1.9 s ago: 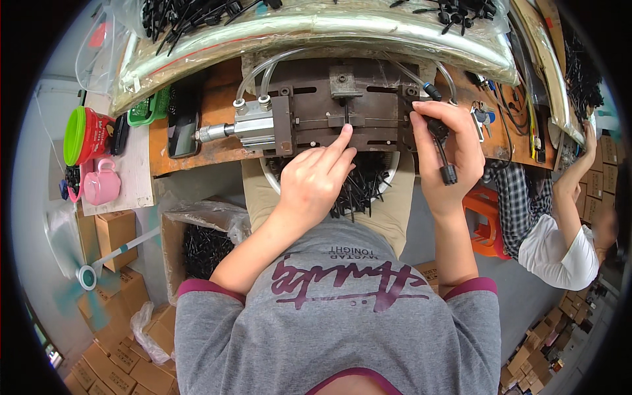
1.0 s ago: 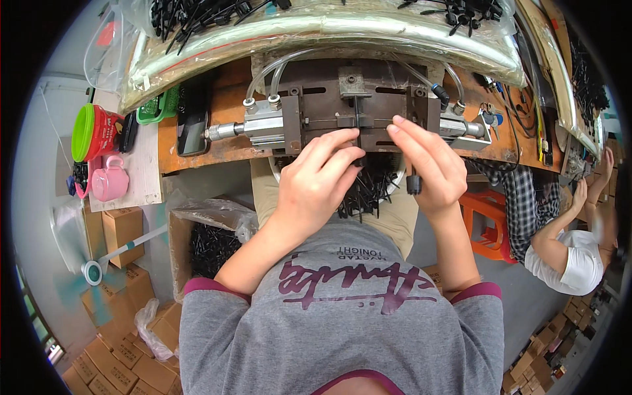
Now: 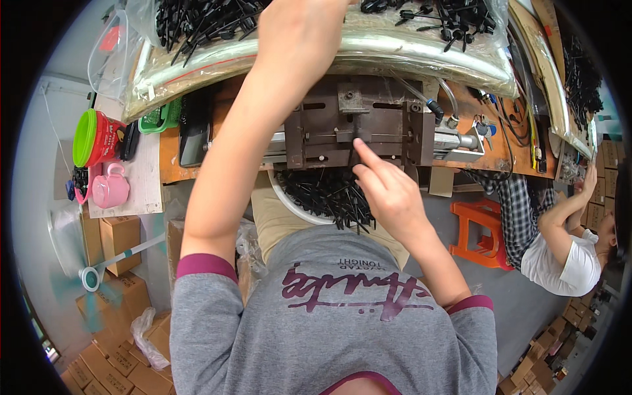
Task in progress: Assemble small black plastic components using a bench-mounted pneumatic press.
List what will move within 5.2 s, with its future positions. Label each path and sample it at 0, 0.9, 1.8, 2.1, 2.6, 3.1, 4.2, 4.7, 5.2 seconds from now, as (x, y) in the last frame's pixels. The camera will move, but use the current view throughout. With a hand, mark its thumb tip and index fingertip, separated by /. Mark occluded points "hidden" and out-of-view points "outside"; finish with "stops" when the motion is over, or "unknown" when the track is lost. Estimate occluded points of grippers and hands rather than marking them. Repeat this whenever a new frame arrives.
black plastic stem: hidden (336, 87) (356, 125) hidden hidden hidden hidden hidden hidden
black plastic stem: hidden hidden (412, 59) (379, 146) (354, 128) hidden hidden hidden hidden
black plastic stem: hidden hidden (436, 40) (393, 115) (440, 111) hidden (354, 129) (355, 127) hidden
left hand: (342, 8)/(342, 3) (342, 127)/(352, 68) (357, 179)/(357, 163) (362, 178)/(372, 149) (352, 181)/(355, 167) (370, 150)/(356, 135) (320, 191)/(325, 177) (323, 198)/(325, 190) (358, 169)/(360, 159)
right hand: (364, 184)/(363, 170) (456, 24)/(443, 4) (423, 47)/(418, 38) (389, 125)/(373, 125) (448, 113)/(424, 89) (385, 181)/(388, 166) (362, 174)/(359, 166) (363, 177)/(363, 167) (400, 214)/(408, 201)

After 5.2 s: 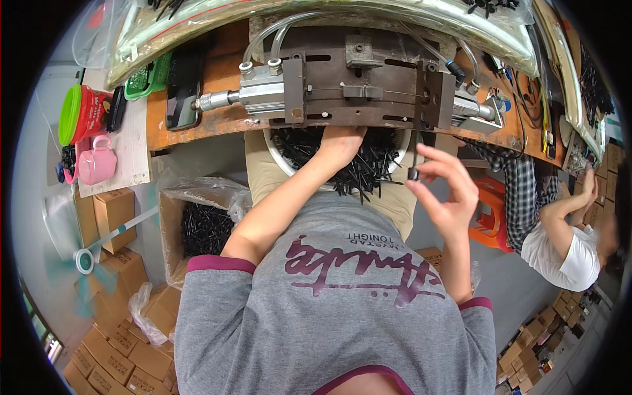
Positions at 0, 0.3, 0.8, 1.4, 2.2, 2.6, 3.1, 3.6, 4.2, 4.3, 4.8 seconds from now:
black plastic stem: (415, 161) (389, 174) (357, 188) (357, 192) hidden hidden hidden hidden hidden hidden hidden
black plastic stem: hidden hidden hidden hidden hidden hidden hidden hidden (331, 149) (365, 155) (382, 164)
left hand: (362, 132)/(363, 122) (349, 155)/(351, 143) (343, 196)/(353, 184) (348, 195)/(364, 185) unknown
right hand: (410, 181)/(420, 168) (385, 187)/(394, 177) (390, 162)/(371, 153) (380, 162)/(371, 159) (535, 98)/(524, 82) (513, 126)/(501, 116) (444, 140)/(432, 136) (438, 141)/(428, 140) (379, 116)/(360, 117) (389, 109)/(368, 121) (411, 119)/(387, 128)

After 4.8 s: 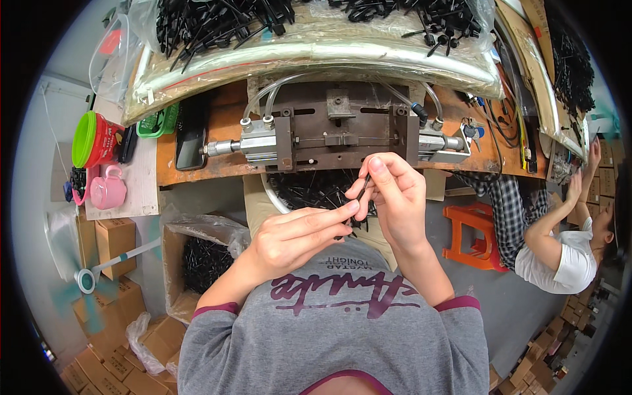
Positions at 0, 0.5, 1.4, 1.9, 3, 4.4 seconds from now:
black plastic stem: (357, 200) (358, 205) (355, 200) (340, 137) hidden hidden
left hand: (335, 244)/(345, 225) (338, 245)/(344, 226) (338, 237)/(345, 219) (342, 189)/(341, 174) (261, 186)/(249, 182) (281, 180)/(274, 166)
right hand: (377, 161)/(359, 170) (372, 174)/(355, 175) (368, 171)/(354, 173) (369, 184)/(367, 172) (340, 214)/(361, 178) (388, 175)/(389, 174)

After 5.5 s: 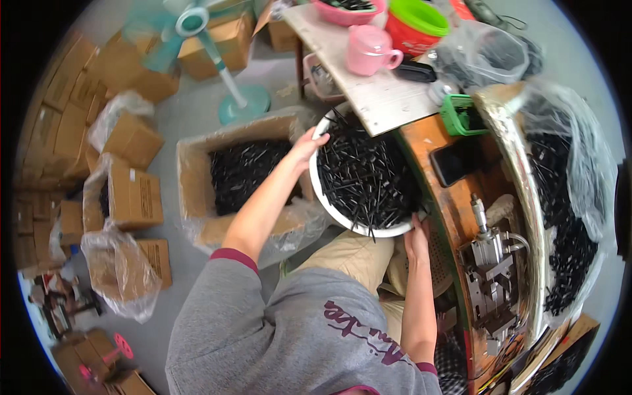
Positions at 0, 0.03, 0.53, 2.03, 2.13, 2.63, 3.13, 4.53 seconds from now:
white perforated plastic basket: (367, 173) (363, 171) (263, 194) (235, 208) (233, 210) (229, 212) stops
left hand: (332, 136)/(334, 127) (323, 137)/(326, 129) (200, 198)/(203, 191) (240, 233)/(231, 228) (234, 228)/(225, 230) (251, 240)/(250, 221) (287, 162)/(288, 154) (259, 177)/(260, 169)
right hand: (414, 215)/(418, 207) (410, 213)/(414, 205) (314, 198)/(318, 198) (246, 222)/(247, 219) (253, 227)/(254, 224) (288, 240)/(291, 239) (322, 243)/(324, 239) (313, 243)/(315, 237)

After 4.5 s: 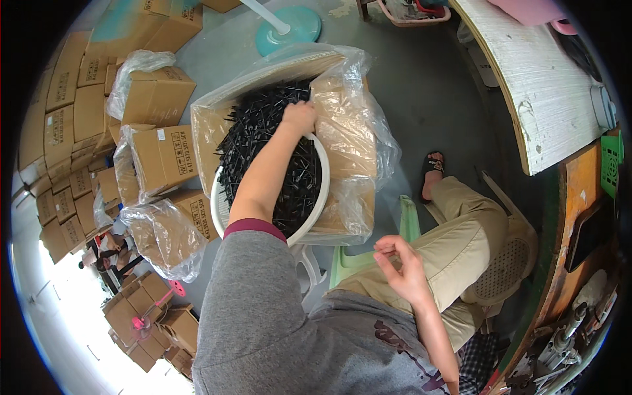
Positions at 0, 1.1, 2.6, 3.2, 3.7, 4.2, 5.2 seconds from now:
white perforated plastic basket: (272, 188) (272, 188) (301, 194) (309, 204) (317, 221) (321, 230) (301, 194)
large plastic-lined cardboard box: (288, 146) (290, 146) (297, 134) stops
left hand: (308, 130)/(310, 119) (337, 116)/(320, 107) (325, 231)/(307, 210) (306, 198)/(342, 181) (288, 139)/(290, 103) (288, 173)/(291, 150) (233, 218)/(229, 196)
right hand: (377, 256)/(381, 246) (362, 250)/(367, 241) (365, 215)/(365, 182) (339, 247)/(335, 238) (351, 273)/(347, 268) (360, 283)/(356, 280) (374, 255)/(372, 252)

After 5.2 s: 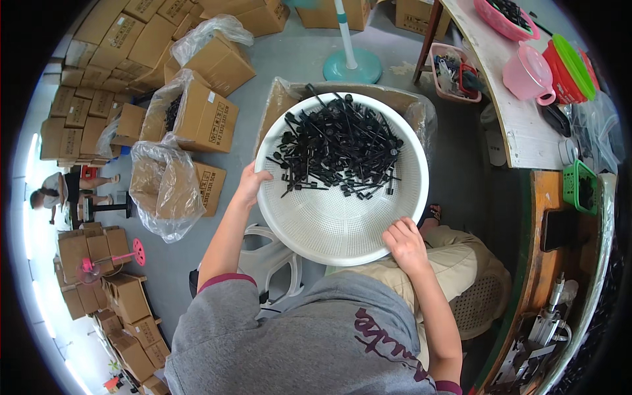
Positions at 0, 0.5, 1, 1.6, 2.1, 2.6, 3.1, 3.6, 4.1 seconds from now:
white perforated plastic basket: (342, 180) (348, 178) (407, 206) (480, 221) (475, 307) (460, 319) (502, 376) stops
left hand: (270, 178)/(274, 160) (271, 178)/(276, 157) (339, 192)/(346, 164) (454, 192)/(454, 162) (459, 273)/(475, 255) (445, 293)/(482, 284) (536, 362)/(545, 371) (518, 383)/outside (575, 348)/(585, 345)
right hand: (389, 242)/(388, 238) (413, 240)/(406, 223) (469, 254)/(471, 244) (496, 285)/(506, 277) (452, 353)/(458, 357) (442, 353)/(451, 365) outside unknown

